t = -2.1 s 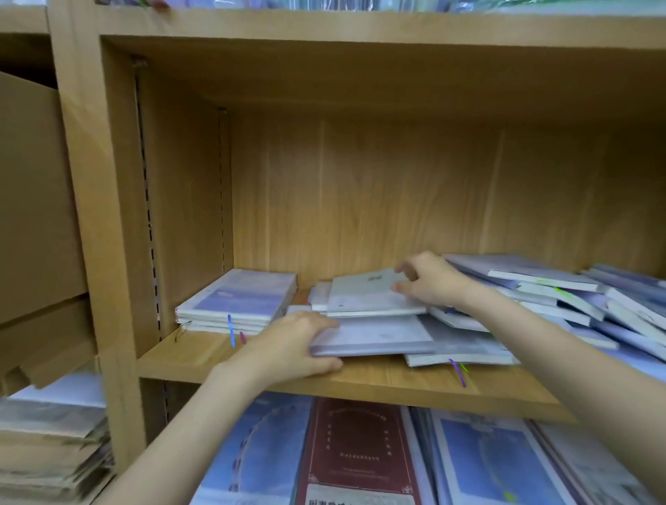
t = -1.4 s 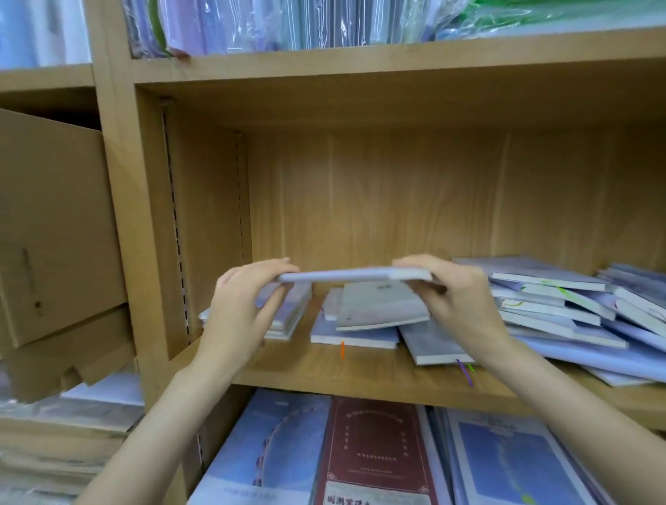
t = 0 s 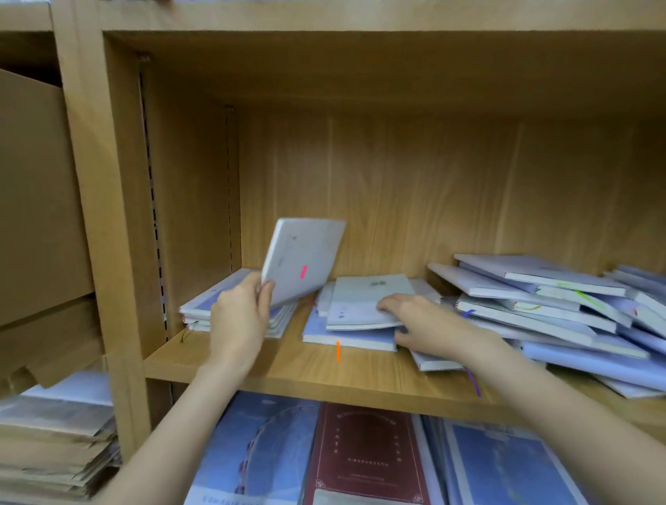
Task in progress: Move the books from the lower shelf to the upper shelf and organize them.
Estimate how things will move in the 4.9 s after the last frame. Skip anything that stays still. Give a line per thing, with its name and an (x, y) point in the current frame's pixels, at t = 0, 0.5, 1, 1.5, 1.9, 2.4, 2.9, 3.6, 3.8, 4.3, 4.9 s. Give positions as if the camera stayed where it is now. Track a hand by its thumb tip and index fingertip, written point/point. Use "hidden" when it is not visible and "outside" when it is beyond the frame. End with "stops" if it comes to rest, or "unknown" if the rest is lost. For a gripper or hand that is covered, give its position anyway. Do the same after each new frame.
pale green notebook with emblem: (370, 300) (393, 275) (467, 221) (361, 307) stops
white notebook with pink sticker: (302, 258) (295, 253) (337, 309) (306, 318) (295, 329) stops
lavender notebook with green ribbon: (541, 272) (541, 272) (541, 272) (541, 272) (541, 272) (551, 269) (524, 269) (314, 245) (252, 276) (259, 287) (251, 288)
left hand: (267, 280)/(267, 289) (259, 275)/(256, 251) (291, 356)/(315, 326) (296, 364)/(299, 309) (380, 336)/(382, 298) (502, 311)/(497, 265) (508, 301)/(503, 242) (235, 327)/(232, 299) (217, 356)/(214, 344) (237, 357)/(240, 351) (378, 324)/(383, 297)
right hand: (396, 326)/(378, 306) (431, 265)/(411, 256) (523, 247)/(511, 230) (384, 337)/(384, 311) (567, 289)/(549, 283) (572, 299)/(568, 275) (524, 295)/(528, 271) (367, 259)/(341, 232) (271, 288)/(267, 280) (259, 309)/(270, 295) (508, 294)/(515, 259)

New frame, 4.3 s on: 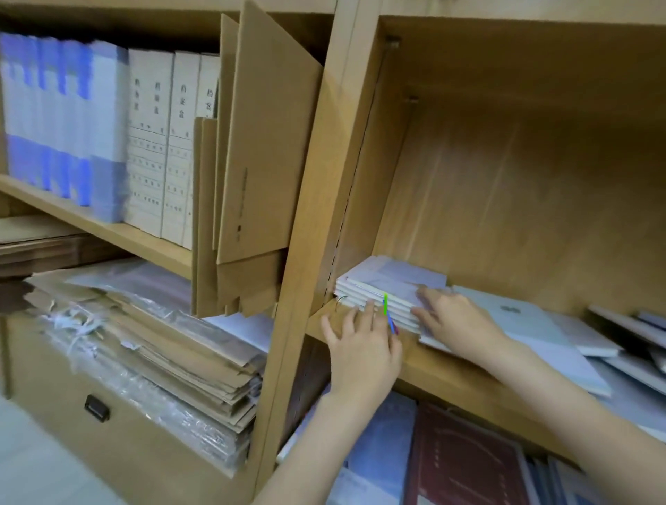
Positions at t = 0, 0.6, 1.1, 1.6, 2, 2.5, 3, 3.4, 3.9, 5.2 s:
pale green notebook with emblem: (526, 335) (526, 335) (526, 335) (526, 335) (526, 335) (526, 335) (526, 335) (526, 335) (526, 335) (524, 273)
white notebook with pink sticker: (435, 343) (435, 343) (435, 343) (435, 343) (435, 343) (435, 343) (435, 343) (435, 343) (435, 343) (518, 286)
left hand: (390, 343)/(382, 336) (573, 360)/(569, 330) outside outside outside outside outside outside outside (490, 283)/(491, 276)
right hand: (412, 302)/(418, 291) outside outside outside outside outside outside outside outside outside

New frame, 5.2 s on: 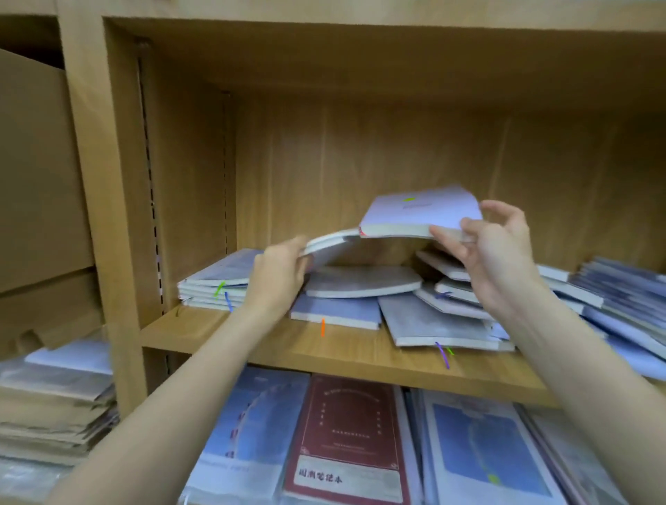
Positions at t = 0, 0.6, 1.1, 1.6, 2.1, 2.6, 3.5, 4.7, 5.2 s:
pale green notebook with emblem: (329, 238) (293, 216) (257, 263) (251, 265) (253, 265) (254, 271) (308, 262) (303, 273) (326, 313)
white notebook with pink sticker: (327, 251) (278, 231) (247, 287) (235, 289) (232, 289) (250, 295) (306, 281) hidden (328, 320)
gray notebook with purple ribbon: (362, 280) (362, 280) (362, 280) (362, 280) (362, 280) (362, 280) (384, 250) (339, 288) (333, 279)
lilac notebook with green sticker: (419, 212) (349, 265) (341, 280) (336, 280) (348, 274) stops
left hand: (302, 253)/(304, 247) (253, 243)/(262, 222) (229, 303)/(224, 264) (208, 302)/(193, 262) (191, 303)/(188, 281) (217, 287)/(218, 286) (264, 281)/(264, 279) (256, 289)/(288, 295) (290, 318)/(292, 298)
right hand: (459, 224)/(474, 200) (382, 278)/(387, 258) (373, 292)/(372, 274) (332, 306)/(339, 277) (278, 281)/(294, 267) (285, 289)/(294, 278) (401, 228)/(393, 231) (354, 304)/(345, 301) (344, 300)/(337, 280)

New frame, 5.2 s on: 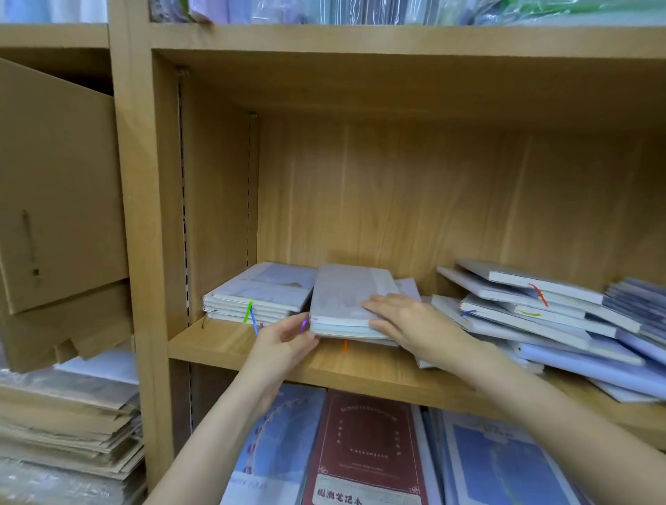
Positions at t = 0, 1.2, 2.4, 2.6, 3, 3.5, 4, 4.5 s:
pale green notebook with emblem: (349, 329) (332, 332) (344, 240) (339, 237) (319, 238) (344, 256) (376, 287) (328, 286)
white notebook with pink sticker: (352, 336) (321, 308) (350, 261) (345, 259) (337, 257) (352, 271) (397, 314) (371, 315)
gray notebook with purple ribbon: (352, 294) (366, 306) (442, 233) (458, 238) (397, 299) (463, 322) stops
gray notebook with red ribbon: (531, 280) (531, 280) (531, 280) (531, 280) (531, 280) (531, 280) (531, 280) (566, 277)
left hand: (313, 334)/(315, 314) (303, 343)/(318, 306) (308, 257)/(303, 244) (303, 260)/(295, 250) (299, 266)/(292, 272) (312, 276)/(309, 267) (381, 315)/(383, 284) (477, 302)/(471, 277)
right hand: (368, 317)/(359, 296) (389, 328)/(386, 310) (486, 253)/(473, 233) (497, 250)/(483, 234) (411, 308)/(406, 298) (436, 287)/(424, 277) (572, 279)/(561, 263) (568, 296)/(559, 278)

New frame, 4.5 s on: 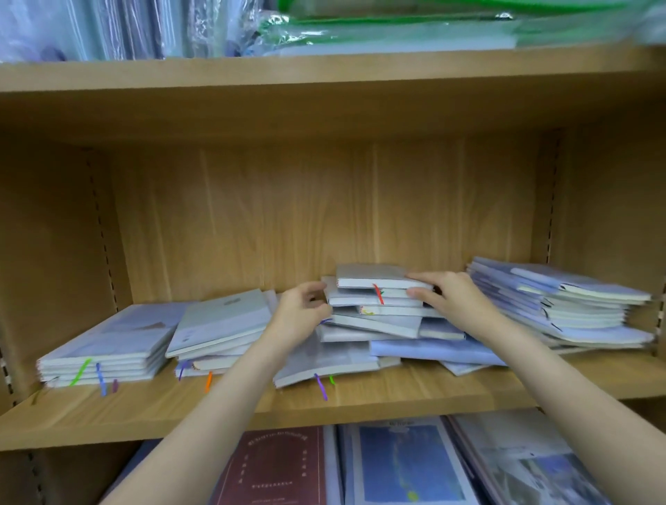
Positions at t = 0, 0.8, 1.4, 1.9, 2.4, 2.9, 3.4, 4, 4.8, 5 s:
gray notebook with red ribbon: (380, 276) (370, 280) (272, 259) (236, 307) (236, 309) stops
blue-lavender notebook with pink sticker: (401, 293) (401, 293) (401, 293) (401, 293) (401, 293) (401, 293) (414, 291) (404, 266) (333, 291) (333, 293)
gray notebook with yellow ribbon: (398, 310) (398, 310) (398, 310) (398, 310) (398, 310) (398, 310) (398, 310) (398, 310) (397, 308) (390, 298)
left hand: (329, 310)/(327, 286) (320, 299)/(326, 288) (210, 323)/(210, 297) (169, 376)/(171, 341) (168, 373)/(179, 339) (169, 347)/(191, 316) (343, 322)/(354, 294) (306, 316)/(316, 288) (315, 298)/(321, 277) (310, 308)/(319, 279)
right hand: (406, 288)/(403, 272) (419, 257)/(424, 266) (313, 258)/(318, 252) (270, 313)/(279, 306) (277, 314)/(278, 306) (326, 284)/(332, 269) (436, 318)/(434, 292) (429, 267)/(432, 264) (414, 295)/(433, 292) (410, 284)/(423, 273)

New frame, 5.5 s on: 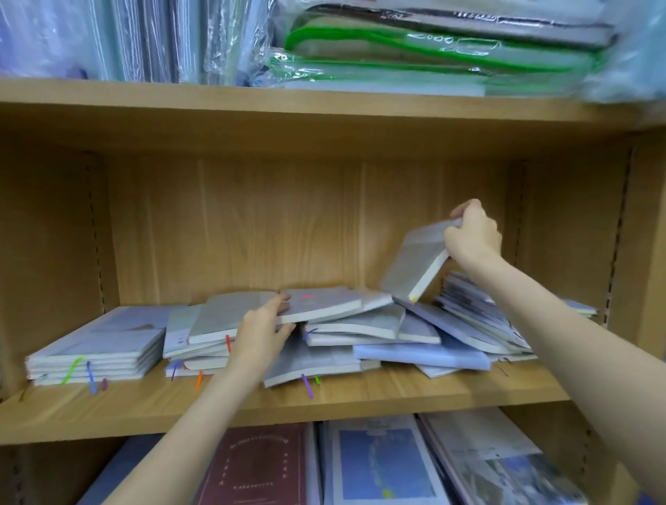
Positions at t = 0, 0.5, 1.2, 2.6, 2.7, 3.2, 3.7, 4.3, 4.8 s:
blue-lavender notebook with pink sticker: (317, 303) (319, 304) (318, 314) (337, 327) (335, 329) (263, 302) (228, 322) (213, 324) (213, 324)
gray notebook with yellow ribbon: (419, 260) (366, 258) (317, 295) (332, 302) (329, 302) (260, 267) (224, 297) stops
pale pink notebook: (371, 300) (371, 300) (371, 300) (371, 300) (371, 300) (371, 300) (371, 300) (348, 306) (355, 314)
left hand: (287, 322)/(286, 290) (260, 335)/(255, 294) (267, 332)/(269, 296) (298, 324)/(296, 319) (294, 332)/(290, 318) (220, 299)/(219, 279) (202, 323)/(214, 307) (312, 335)/(310, 310) (314, 329)/(312, 315)
right hand: (462, 229)/(457, 214) (406, 260)/(410, 246) (356, 293)/(367, 293) (366, 307)/(372, 305) (364, 308)/(370, 307) (301, 275)/(319, 272) (335, 295)/(337, 289) (351, 336)/(362, 299) (379, 343)/(375, 307)

